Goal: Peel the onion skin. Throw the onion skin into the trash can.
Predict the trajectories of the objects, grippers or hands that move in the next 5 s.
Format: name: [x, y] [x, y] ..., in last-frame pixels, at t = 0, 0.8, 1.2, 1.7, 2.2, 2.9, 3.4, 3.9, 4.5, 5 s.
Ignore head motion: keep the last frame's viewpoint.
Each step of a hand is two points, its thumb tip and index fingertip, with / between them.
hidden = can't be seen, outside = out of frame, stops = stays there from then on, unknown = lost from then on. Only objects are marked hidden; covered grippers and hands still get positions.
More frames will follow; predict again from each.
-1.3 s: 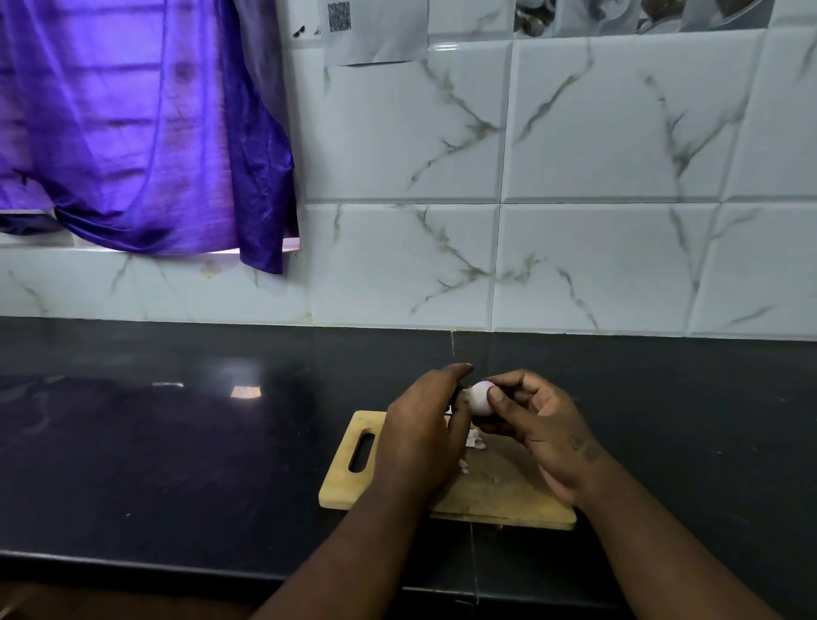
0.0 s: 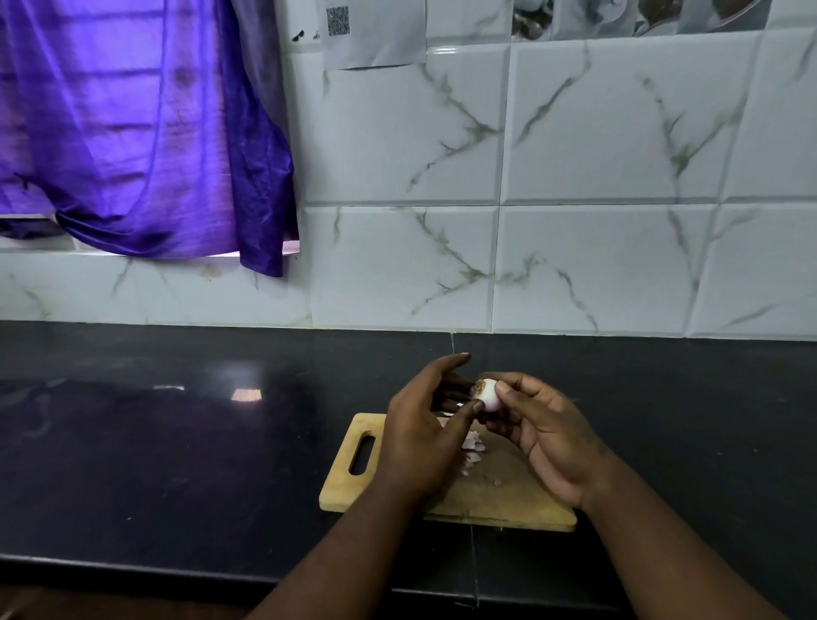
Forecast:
small pink onion: [486, 395] [482, 398] [481, 398] [485, 401] [482, 405] [497, 400] [497, 402] [507, 392] [456, 386] [456, 408]
pile of onion skins: [471, 444] [471, 444] [471, 444] [471, 444] [471, 444] [471, 444] [471, 444] [471, 444] [473, 443] [434, 472]
left hand: [477, 407]/[464, 354] [472, 410]/[458, 353] [474, 407]/[449, 346] [470, 412]/[456, 359] [468, 411]/[457, 364] [471, 416]/[471, 398] [453, 400]/[459, 394] [461, 409]/[458, 417] [429, 361]/[480, 382] [398, 376]/[475, 399]
right hand: [500, 388]/[480, 380] [492, 406]/[482, 378] [486, 410]/[481, 379] [481, 415]/[482, 383] [479, 425]/[477, 390] [493, 404]/[494, 379] [492, 404]/[493, 388] [502, 392]/[503, 381] [469, 370]/[449, 388] [469, 390]/[439, 414]

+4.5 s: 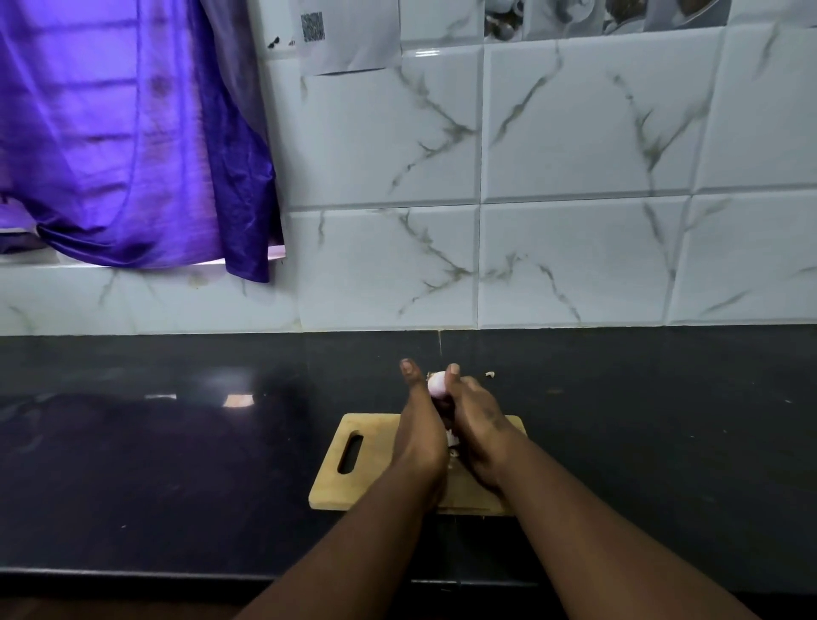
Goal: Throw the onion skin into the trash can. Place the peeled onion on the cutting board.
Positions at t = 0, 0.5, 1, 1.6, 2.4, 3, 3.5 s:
small pink onion: [439, 384] [440, 404] [414, 442] outside outside outside [422, 476]
pile of onion skins: [451, 437] [412, 466] [358, 506] outside hidden hidden hidden
left hand: [408, 361]/[461, 378] [379, 376]/[456, 395] [285, 476]/[350, 436] unknown
right hand: [451, 367]/[433, 385] [451, 387]/[424, 411] [440, 435]/[383, 431] outside outside outside [408, 504]/[412, 459]

